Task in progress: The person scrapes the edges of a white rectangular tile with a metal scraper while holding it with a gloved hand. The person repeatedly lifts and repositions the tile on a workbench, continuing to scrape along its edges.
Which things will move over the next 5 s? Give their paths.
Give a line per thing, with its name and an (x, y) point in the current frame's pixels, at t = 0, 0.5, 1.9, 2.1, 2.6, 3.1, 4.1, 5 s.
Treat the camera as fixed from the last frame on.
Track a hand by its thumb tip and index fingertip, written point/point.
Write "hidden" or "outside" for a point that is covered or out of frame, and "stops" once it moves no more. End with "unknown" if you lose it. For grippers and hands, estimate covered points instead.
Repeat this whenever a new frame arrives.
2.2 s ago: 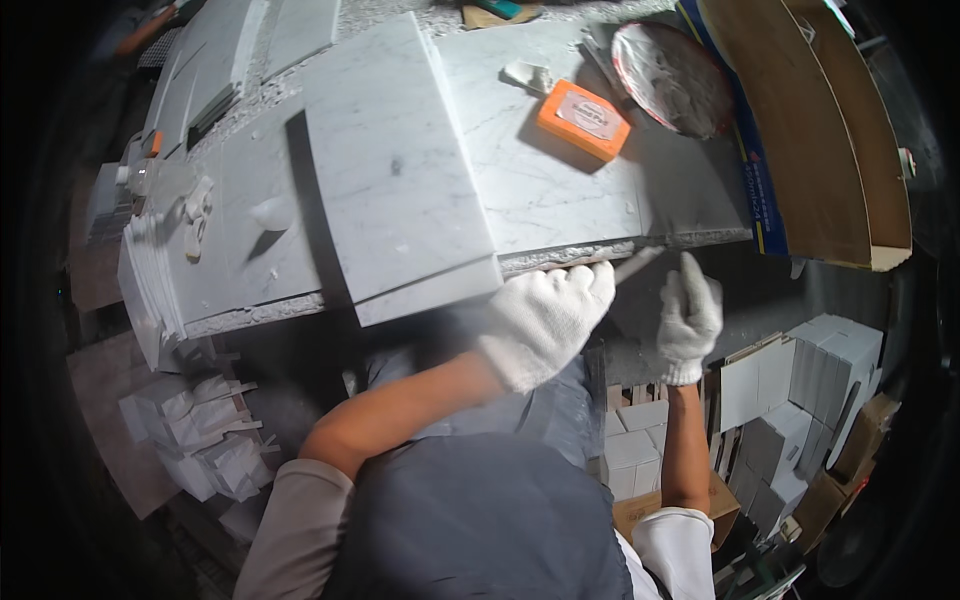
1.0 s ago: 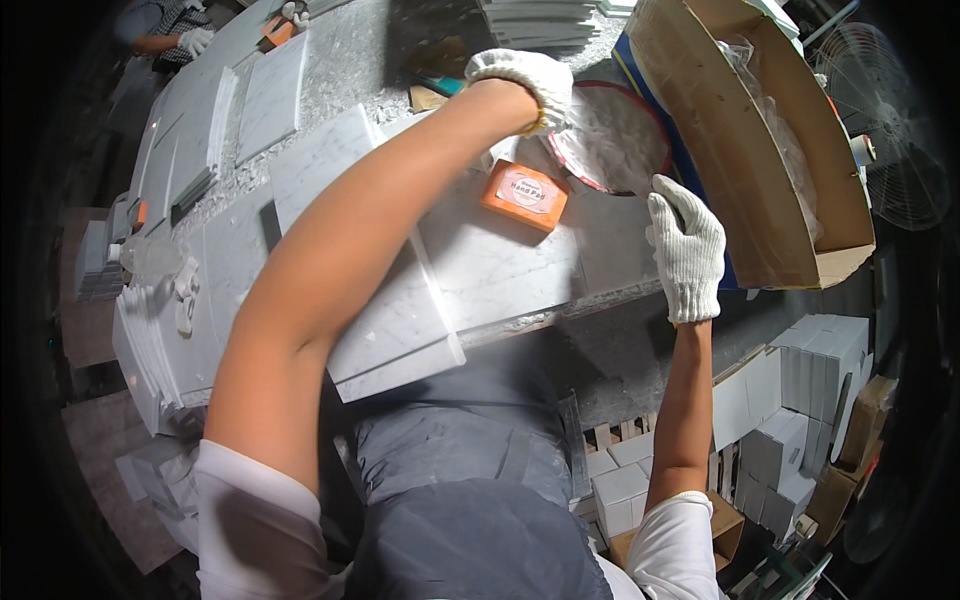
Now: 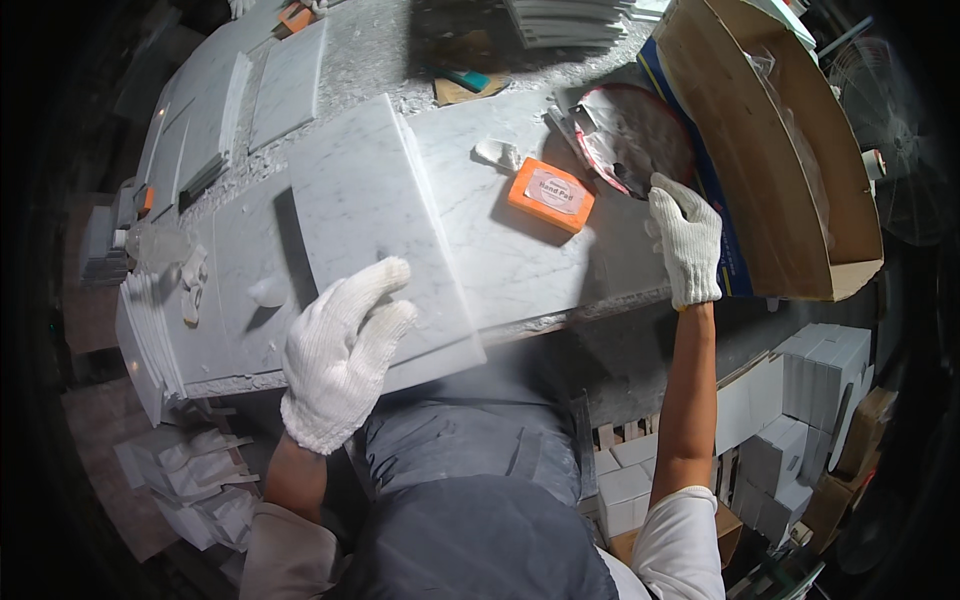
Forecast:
long metal scraper blade: (630, 177) (533, 276) (479, 320) (476, 320) (454, 306) (449, 302) (512, 330) (520, 327)
translucent plastic squeeze bottle: (269, 291) (269, 291) (272, 281) (265, 287) (262, 311) (297, 316) (389, 297) (405, 301)
left hand: (407, 310)/(394, 271) (346, 335)/(339, 302) (286, 278)/(263, 282) (278, 282)/(260, 282) (275, 309)/(250, 301) (315, 323)/(283, 290) (369, 310)/(382, 278) (372, 304)/(390, 279)
right hand: (657, 191)/(655, 183) (565, 287)/(562, 270) (494, 356)/(491, 305) (505, 357)/(493, 321) (489, 344)/(466, 306) (494, 341)/(463, 305) (524, 374)/(516, 329) (527, 368)/(529, 327)

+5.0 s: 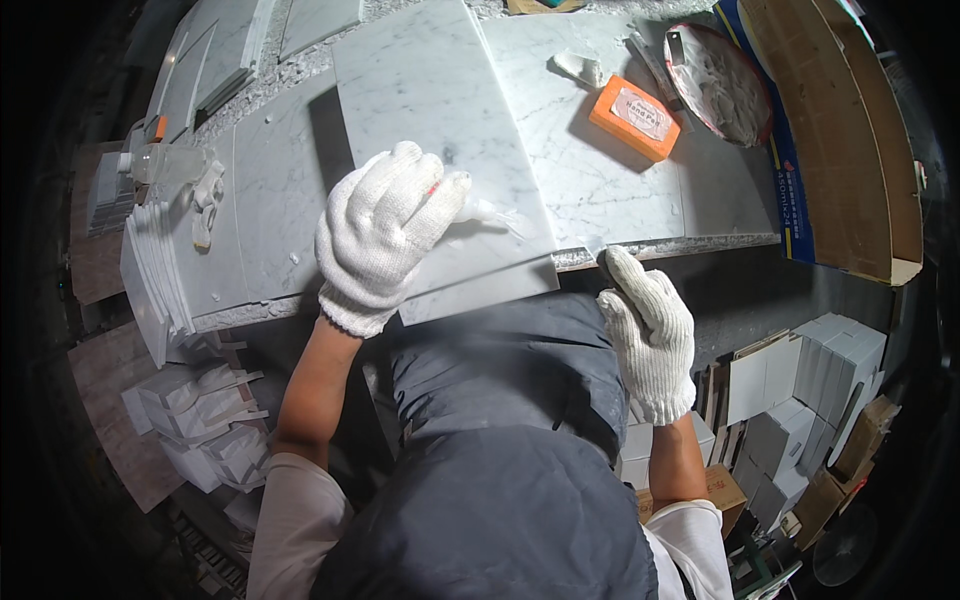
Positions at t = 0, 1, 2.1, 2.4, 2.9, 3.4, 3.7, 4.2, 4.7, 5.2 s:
long metal scraper blade: (598, 252) (599, 252) (576, 271) (595, 259) (614, 252) (506, 246) (491, 241) (476, 226) (475, 220) (464, 217)
translucent plastic squeeze bottle: (471, 210) (473, 209) (298, 192) (282, 198) stops
left hand: (427, 214)/(459, 181) (439, 212)/(463, 183) (309, 199)/(280, 187) (306, 240)/(259, 219) (479, 218)/(451, 140) (447, 325)/(456, 260) (438, 301)/(408, 257) (436, 293)/(420, 260) stops
right hand: (602, 299)/(609, 253) (604, 302)/(612, 255) (596, 304)/(601, 282) (601, 302)/(591, 279) (601, 304)/(596, 278) (528, 295)/(528, 229) (501, 291)/(495, 222) (486, 280)/(479, 211) (480, 280)/(488, 225) (474, 280)/(484, 224)

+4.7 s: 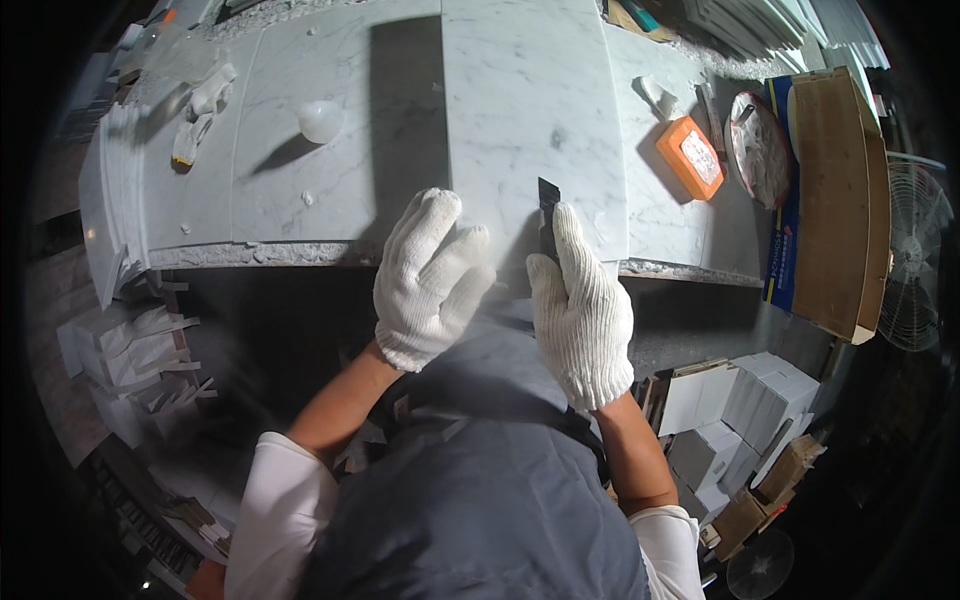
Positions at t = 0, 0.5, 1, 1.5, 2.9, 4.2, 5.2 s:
long metal scraper blade: (549, 208) (539, 202) (569, 224) (619, 283) (652, 214) (575, 233) (590, 269)
left hand: (482, 268)/(477, 236) (481, 265)/(475, 235) (484, 267)/(473, 232) (484, 243)/(469, 201) (576, 296)/(609, 234) (533, 274)/(495, 254) (520, 273)/(508, 248)
right hand: (540, 269)/(561, 216) (536, 268)/(555, 214) (554, 267)/(568, 203) (618, 329)/(626, 272) (668, 252)/(657, 235) (620, 248)/(594, 216) (627, 265)/(599, 252)

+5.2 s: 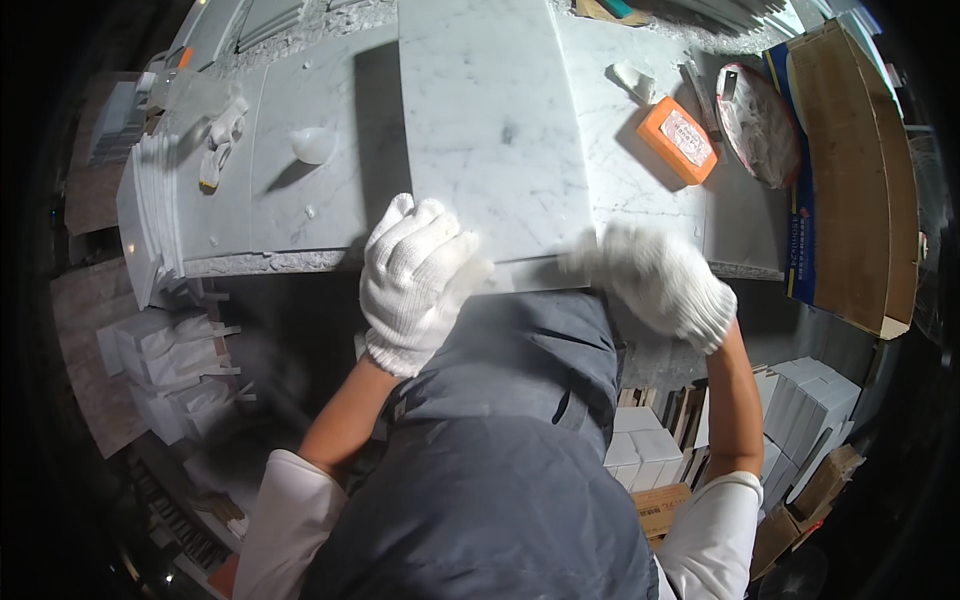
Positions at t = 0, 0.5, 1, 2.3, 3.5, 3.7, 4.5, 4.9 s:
long metal scraper blade: (567, 264) (681, 257) (658, 266) (671, 238) (673, 248) (684, 239) (750, 246) (694, 257)
short metal scraper blade: (729, 84) (729, 84) (729, 84) (653, 249) (660, 244) (659, 245) (701, 261) (693, 258)
left hand: (489, 269)/(474, 246) (620, 404)/(632, 358) (656, 302)/(653, 302) (647, 270)/(644, 275) (647, 268)/(640, 261) (650, 267)/(644, 262) (663, 279)/(668, 267) (656, 275)/(660, 270)
right hand: (608, 258)/(574, 246) (677, 303)/(686, 269) (663, 308)/(681, 270) (682, 270)/(696, 241) (676, 282)/(678, 252) (678, 277)/(682, 248) (736, 280)/(742, 259) (693, 294)/(696, 267)

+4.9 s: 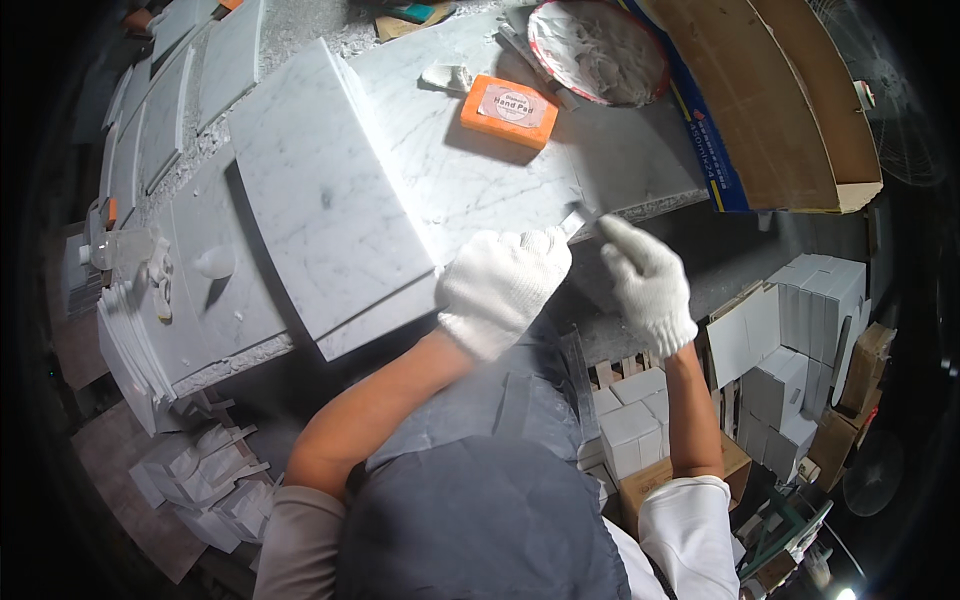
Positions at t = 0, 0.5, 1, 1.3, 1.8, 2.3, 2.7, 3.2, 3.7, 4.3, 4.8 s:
long metal scraper blade: (586, 219) (590, 221) (611, 205) (607, 198) (652, 204) (654, 220) (641, 145) (620, 93) (600, 91) (568, 166) (465, 248)
short metal scraper blade: (571, 223) (572, 226) hidden hidden hidden (538, 41) stops
left hand: (540, 258)/(542, 251) (540, 261)/(540, 250) (555, 253)/(560, 238) (547, 223)/(533, 224) (534, 40)/(525, 37) (442, 135)/(412, 80) (493, 411)/(507, 382) (439, 371)/(426, 358) (445, 367)/(428, 356) (451, 359)/(436, 346) (444, 372)/(431, 355)
right hand: (600, 257)/(595, 228) (602, 262)/(605, 230) (619, 241)/(629, 209) (621, 227)/(635, 195) (645, 246)/(664, 215) (648, 257)/(649, 235) (657, 184)/(659, 164) (631, 108)/(635, 97) (623, 102)/(625, 94) (601, 180)/(599, 168) (494, 271)/(498, 244)

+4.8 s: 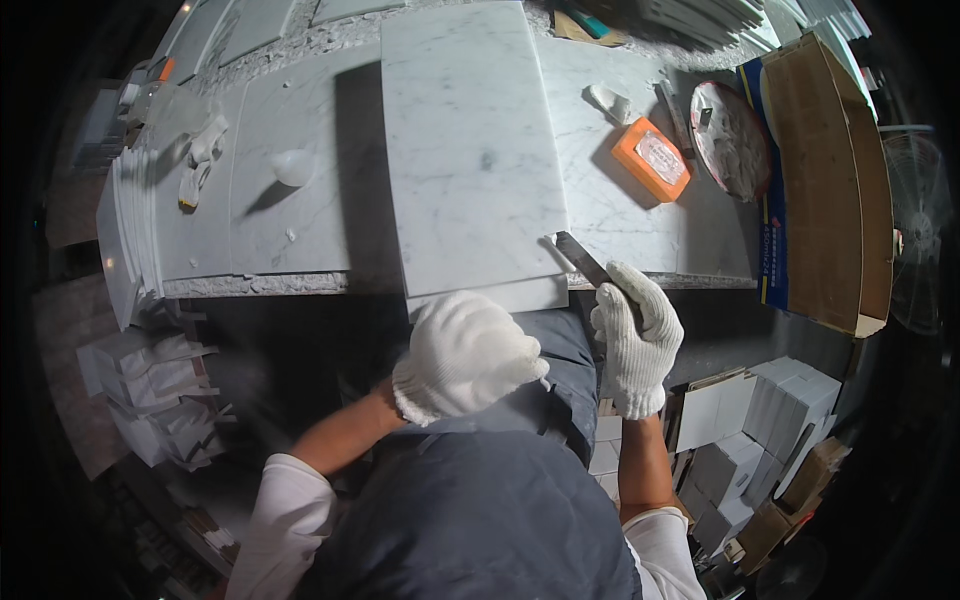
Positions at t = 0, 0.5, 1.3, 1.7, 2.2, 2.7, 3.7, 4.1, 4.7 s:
long metal scraper blade: (582, 259) (635, 251) (563, 265) (553, 253) (558, 260) (554, 261) (614, 273) stops
translucent plastic squeeze bottle: (293, 168) (293, 168) (290, 165) (288, 166) (285, 179) (358, 191) (497, 229) (503, 230) (507, 229)
left hand: (535, 368)/(525, 348) (397, 311)/(399, 295) (311, 161)/(279, 155) (308, 162)/(281, 157) (306, 176)/(278, 165) (379, 210)/(349, 157) (442, 231)/(479, 207) stops
right hand: (604, 290)/(612, 268) (635, 296)/(629, 261) (581, 310)/(586, 263) (574, 303)/(562, 250) (584, 311)/(566, 259) (586, 310)/(563, 263) (613, 319)/(627, 277) stops

